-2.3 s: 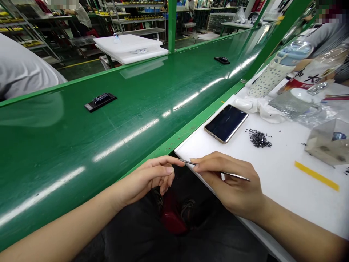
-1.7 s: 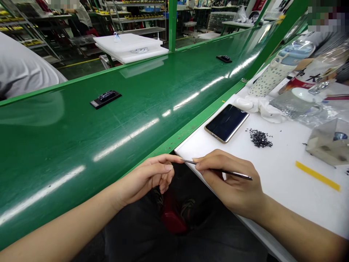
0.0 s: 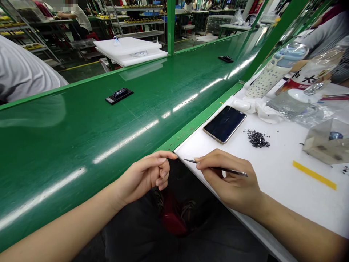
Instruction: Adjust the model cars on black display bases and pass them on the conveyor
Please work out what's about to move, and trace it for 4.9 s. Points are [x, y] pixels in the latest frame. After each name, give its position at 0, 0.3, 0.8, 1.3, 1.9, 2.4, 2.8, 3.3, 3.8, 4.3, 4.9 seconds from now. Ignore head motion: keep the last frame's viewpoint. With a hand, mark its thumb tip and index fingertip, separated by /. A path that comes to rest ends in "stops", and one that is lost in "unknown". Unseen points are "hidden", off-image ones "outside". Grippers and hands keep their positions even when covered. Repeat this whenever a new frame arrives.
metal tweezers: [216, 167] [216, 170] [210, 176] [211, 171] [213, 171] [212, 169] [213, 166] [216, 169] [214, 171] [213, 172] [212, 174]
right hand: [205, 167]/[198, 170] [204, 169]/[197, 172] [199, 175]/[190, 175] [200, 168]/[193, 169] [202, 169]/[195, 170] [201, 169]/[194, 170] [201, 166]/[195, 167] [203, 168]/[198, 169] [201, 172]/[194, 172] [201, 170]/[193, 172] [199, 175]/[192, 167]

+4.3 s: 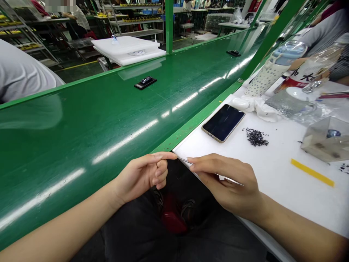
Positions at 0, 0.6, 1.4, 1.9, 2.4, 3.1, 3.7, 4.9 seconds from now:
metal tweezers: [210, 171] [210, 173] [208, 170] [209, 168] [207, 173] [206, 175] [206, 174] [205, 158]
right hand: [199, 169]/[191, 171] [197, 174]/[190, 166] [196, 171]/[191, 171] [198, 169]/[193, 170] [196, 174]/[190, 174] [197, 174]/[188, 177] [196, 172]/[188, 175] [192, 161]/[192, 158]

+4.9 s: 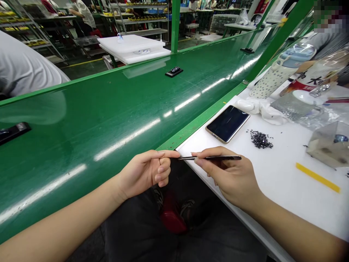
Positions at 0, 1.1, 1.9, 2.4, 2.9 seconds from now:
metal tweezers: [210, 158] [210, 157] [197, 163] [200, 162] [200, 158]
model car on black display base: [12, 132] [12, 132] [6, 129] [68, 113] [51, 133]
left hand: [165, 154]/[180, 155] [166, 157]/[180, 156] [67, 112]/[38, 108] [90, 112]/[40, 98] [69, 129]/[23, 123]
right hand: [196, 159]/[196, 157] [198, 158]/[197, 158] [188, 168]/[186, 165] [191, 162]/[190, 160] [191, 164]/[191, 159]

